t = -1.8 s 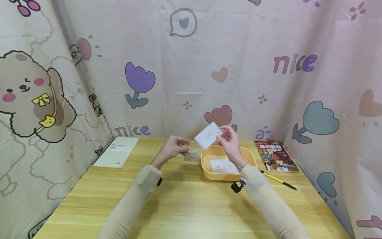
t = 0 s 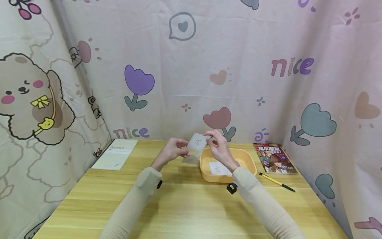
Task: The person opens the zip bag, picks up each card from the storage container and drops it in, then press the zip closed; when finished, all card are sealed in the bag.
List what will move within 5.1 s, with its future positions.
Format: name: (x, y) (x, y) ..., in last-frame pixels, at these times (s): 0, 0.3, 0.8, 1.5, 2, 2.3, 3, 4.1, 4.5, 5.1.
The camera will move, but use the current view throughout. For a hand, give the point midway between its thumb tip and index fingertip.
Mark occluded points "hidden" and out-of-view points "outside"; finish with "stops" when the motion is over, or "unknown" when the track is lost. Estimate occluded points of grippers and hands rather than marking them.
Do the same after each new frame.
white paper card: (198, 142) (195, 145) (194, 150) hidden hidden hidden hidden hidden hidden hidden
right hand: (201, 138) (199, 141) (198, 146) (199, 148) (203, 152) (207, 154) (218, 160) (217, 166) (218, 162) (220, 154)

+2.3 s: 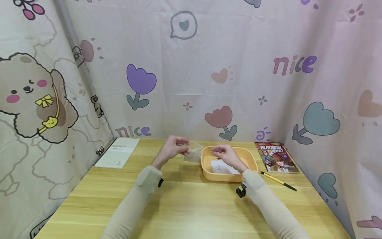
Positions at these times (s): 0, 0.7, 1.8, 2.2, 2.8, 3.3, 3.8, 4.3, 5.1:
white paper card: (221, 167) (221, 167) (221, 166) (220, 165) (219, 159) (217, 155) (215, 151) (214, 144) (208, 134)
right hand: (208, 153) (219, 159) (218, 165) (219, 161) (221, 152) (220, 152) (218, 144) (218, 138) (214, 131)

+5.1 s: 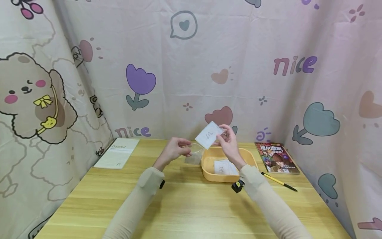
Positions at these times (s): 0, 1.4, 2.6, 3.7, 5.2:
white paper card: (209, 135) (196, 148) hidden hidden hidden
right hand: (215, 131) (199, 143) (202, 148) (222, 165) (222, 159)

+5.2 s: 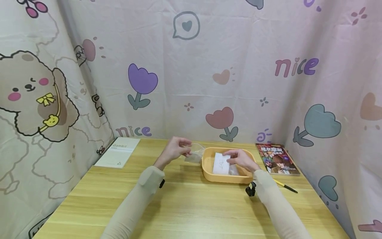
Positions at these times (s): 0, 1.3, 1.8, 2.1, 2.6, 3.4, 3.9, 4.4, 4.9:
white paper card: (222, 163) (218, 145) (217, 139) (214, 139) (208, 136) (202, 140) (198, 145) (197, 149) hidden
right hand: (223, 160) (222, 140) (223, 135) (220, 136) (215, 135) (208, 137) (203, 140) (200, 143) (201, 145)

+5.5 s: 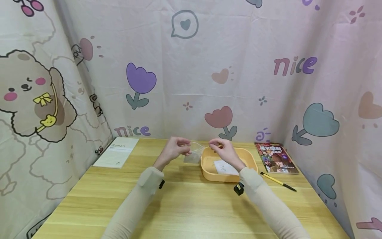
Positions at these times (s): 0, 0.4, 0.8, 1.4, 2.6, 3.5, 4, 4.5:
white paper card: (224, 167) (224, 167) (224, 167) (224, 167) (224, 167) (226, 164) (223, 161) (219, 157)
right hand: (206, 145) (210, 150) (219, 158) (222, 163) (221, 166) (225, 156) (223, 154) (221, 150)

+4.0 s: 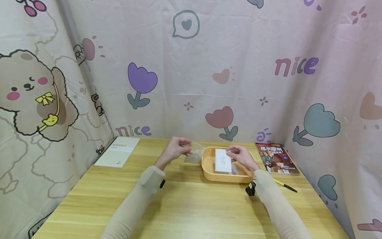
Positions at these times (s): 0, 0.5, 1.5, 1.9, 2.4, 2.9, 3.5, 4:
white paper card: (223, 161) (220, 157) (217, 144) (213, 137) (205, 136) (201, 141) (198, 148) (195, 152)
right hand: (224, 154) (221, 150) (220, 139) (218, 134) (211, 134) (206, 138) (201, 144) (199, 147)

